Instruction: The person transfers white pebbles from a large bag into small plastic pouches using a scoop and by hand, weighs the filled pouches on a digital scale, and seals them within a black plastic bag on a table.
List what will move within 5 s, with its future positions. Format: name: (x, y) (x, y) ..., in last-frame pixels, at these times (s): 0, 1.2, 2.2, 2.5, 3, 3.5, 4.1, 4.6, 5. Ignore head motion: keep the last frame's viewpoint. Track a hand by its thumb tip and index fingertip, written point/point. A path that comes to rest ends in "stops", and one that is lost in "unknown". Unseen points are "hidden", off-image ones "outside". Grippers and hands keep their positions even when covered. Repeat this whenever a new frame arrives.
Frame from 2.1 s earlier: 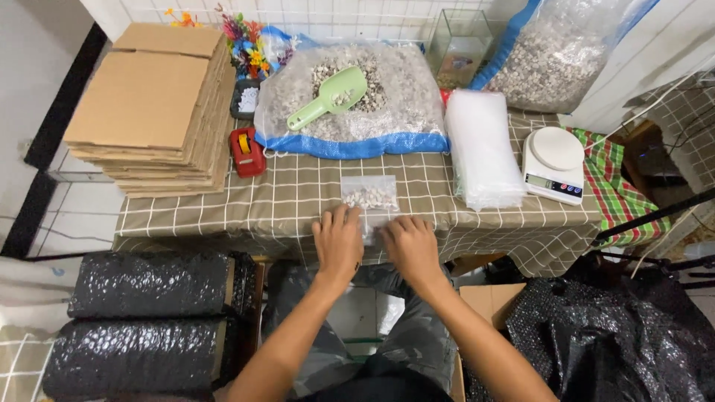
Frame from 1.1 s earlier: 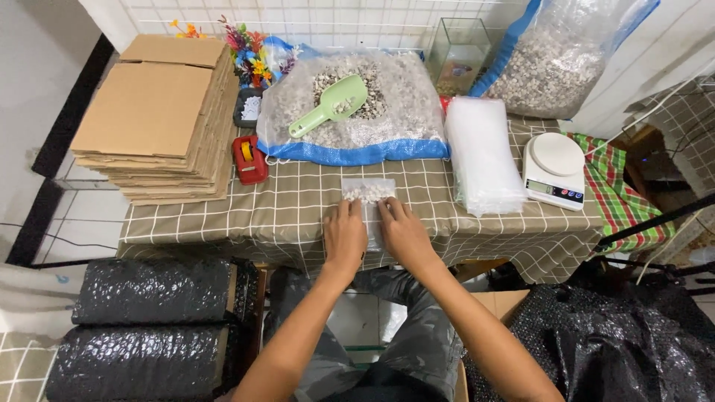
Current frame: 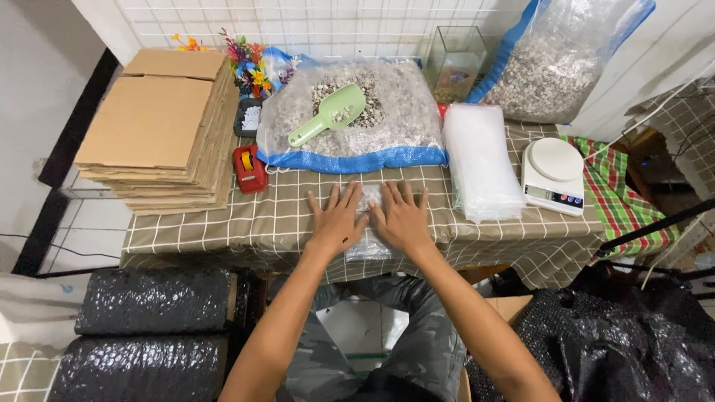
left hand: (367, 216)/(360, 187) (357, 228)/(357, 214) (352, 196)/(354, 174) (347, 192)/(355, 182) (354, 210)/(356, 205) (362, 209)/(361, 202) (353, 208)/(360, 184) (361, 212)/(358, 207) (357, 217)/(357, 208)
right hand: (371, 207)/(382, 188) (378, 223)/(376, 213) (388, 196)/(374, 176) (382, 202)/(375, 183) (387, 211)/(379, 209) (375, 214)/(367, 199) (377, 201)/(377, 183) (382, 219)/(384, 211) (380, 218)/(383, 205)

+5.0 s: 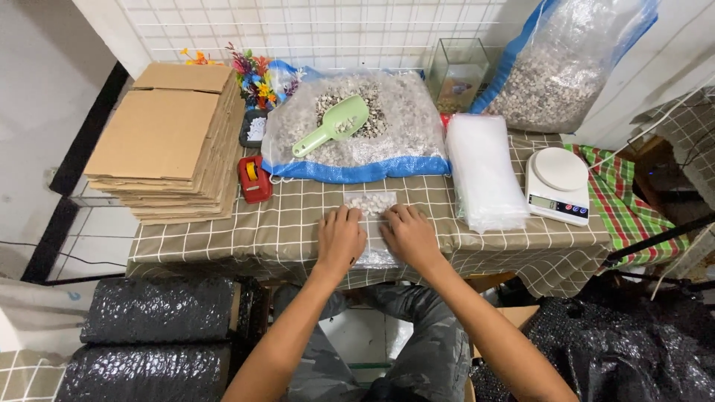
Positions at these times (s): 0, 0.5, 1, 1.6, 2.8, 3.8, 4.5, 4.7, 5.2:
small clear pouch of pebbles: (372, 220) (369, 223) (368, 223) (370, 225) (374, 226) (372, 235) (378, 235) (379, 235) (370, 207)
left hand: (358, 228)/(358, 219) (360, 222)/(363, 194) (364, 224)/(362, 195) (363, 226)/(365, 196) (359, 219)/(359, 195) (362, 241)/(359, 213) (365, 237)/(358, 221) (365, 238)/(360, 218) (346, 209)/(355, 194)
right hand: (382, 229)/(384, 216) (371, 225)/(374, 196) (368, 226)/(371, 196) (368, 216)/(370, 196) (388, 219)/(384, 198) (381, 248)/(384, 215) (398, 226)/(392, 213) (395, 230)/(394, 216) (383, 211)/(384, 196)

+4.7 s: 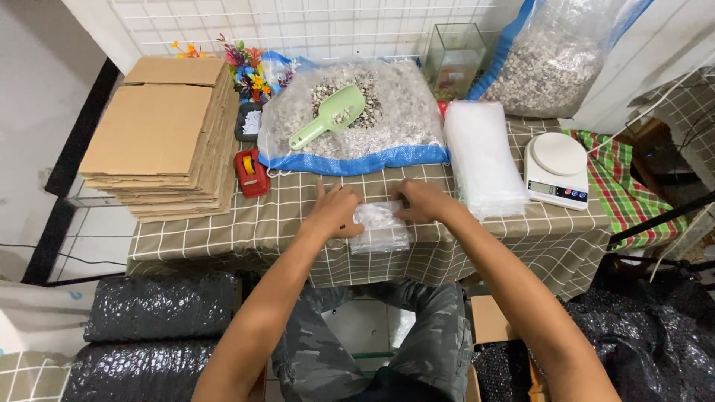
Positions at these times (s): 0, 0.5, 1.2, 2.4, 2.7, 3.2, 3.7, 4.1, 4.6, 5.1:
small clear pouch of pebbles: (379, 224) (368, 197) (361, 207) (363, 202) (364, 205) (360, 208) (362, 201) (368, 203) stops
left hand: (365, 228)/(359, 208) (345, 200)/(353, 184) (325, 222)/(347, 201) (339, 208)/(334, 215) (340, 213)/(337, 210) (360, 214)/(361, 189) (355, 208)/(355, 185) (365, 227)/(350, 196) (363, 234)/(340, 203) (361, 220)/(360, 183)
right hand: (395, 219)/(394, 205) (382, 200)/(382, 185) (389, 223)/(383, 210) (384, 215)/(388, 206) (384, 215)/(387, 193) (358, 231)/(362, 196) (361, 226)/(368, 194) (378, 244)/(391, 209) (380, 271)/(393, 237) (409, 333)/(406, 329)

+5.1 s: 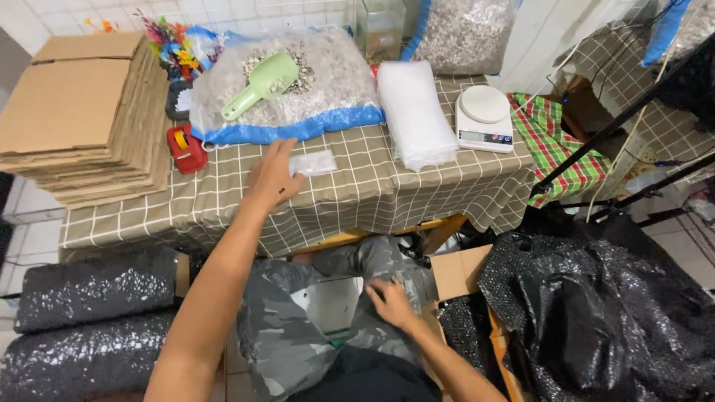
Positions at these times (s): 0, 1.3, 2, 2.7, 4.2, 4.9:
black plastic carrier bag: hidden hidden hidden hidden (421, 217) (371, 186)
left hand: (301, 176)/(297, 141) (420, 286)/(412, 277) (428, 289)/(412, 278) (414, 286)/(407, 277) (395, 200)/(395, 198) (285, 188)/(293, 168)
right hand: (366, 288)/(364, 286) (476, 370)/(480, 369) outside outside (456, 201)/(470, 157) (447, 146)/(447, 140)

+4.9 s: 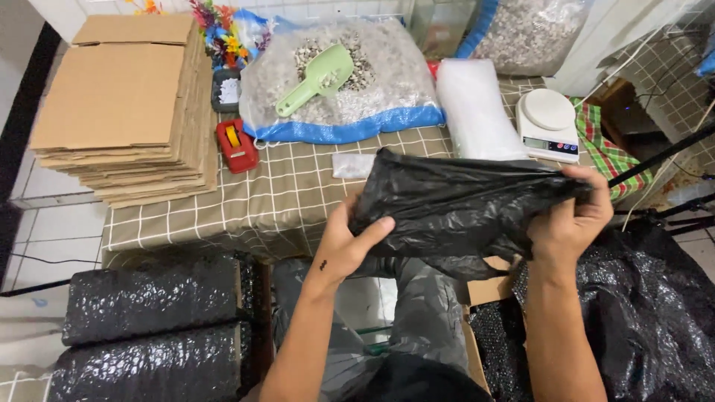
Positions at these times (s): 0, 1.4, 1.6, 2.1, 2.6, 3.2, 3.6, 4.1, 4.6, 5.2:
small clear pouch of pebbles: (354, 166) (354, 166) (354, 166) (354, 166) (356, 165) (359, 163) (360, 162) (362, 139) (451, 160) hidden
black plastic carrier bag: (458, 210) (415, 233) (447, 256) (447, 235) (389, 163) (404, 165) (467, 180) (460, 220) (415, 238) (396, 175)
left hand: (392, 219)/(391, 194) (373, 214)/(355, 172) (354, 197)/(348, 178) (423, 199)/(426, 196) (332, 123)/(343, 106) (354, 177)/(352, 154) (351, 177)/(351, 152) (362, 159)/(358, 140) (455, 185)/(452, 151) (380, 183)/(371, 184)
right hand: (565, 179)/(566, 172) (454, 189)/(451, 185) (469, 197)/(462, 196) (508, 171)/(498, 158) (444, 123)/(442, 116) (448, 200)/(476, 170) (536, 173)/(543, 151) (467, 167)/(450, 158) (451, 125)/(424, 123) (444, 177)/(429, 166)

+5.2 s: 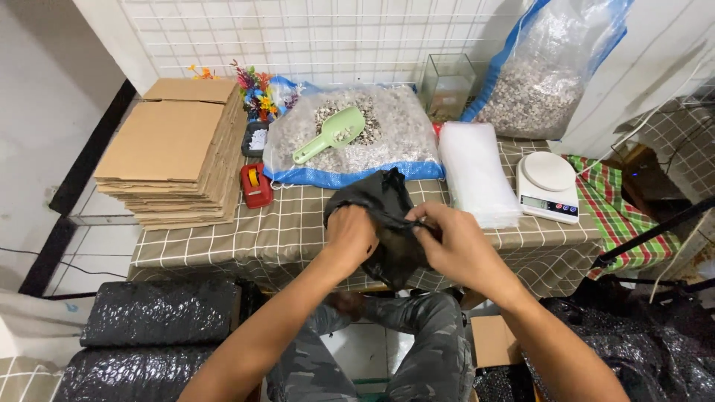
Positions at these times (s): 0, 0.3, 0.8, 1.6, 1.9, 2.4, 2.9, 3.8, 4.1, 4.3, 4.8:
black plastic carrier bag: (385, 223) (386, 211) (403, 203) (362, 183) (368, 179) (361, 188) (362, 167) (367, 187) stops
left hand: (370, 229)/(362, 230) (367, 227)/(370, 220) (399, 231)/(367, 227) (328, 120)/(318, 120) (330, 115)/(319, 122) (354, 242)/(322, 197) (350, 201)/(339, 178) (337, 186)/(345, 191) (358, 215)/(349, 215) (350, 203)/(338, 225) (343, 191)/(340, 200)
right hand: (417, 229)/(405, 218) (425, 220)/(413, 214) (459, 169)/(464, 151) (442, 118)/(434, 98) (430, 111)/(421, 95) (385, 240)/(395, 194) (378, 215)/(378, 192) (377, 174)/(382, 189) (375, 222)/(386, 221) (382, 199)/(389, 215) (400, 175)/(393, 207)

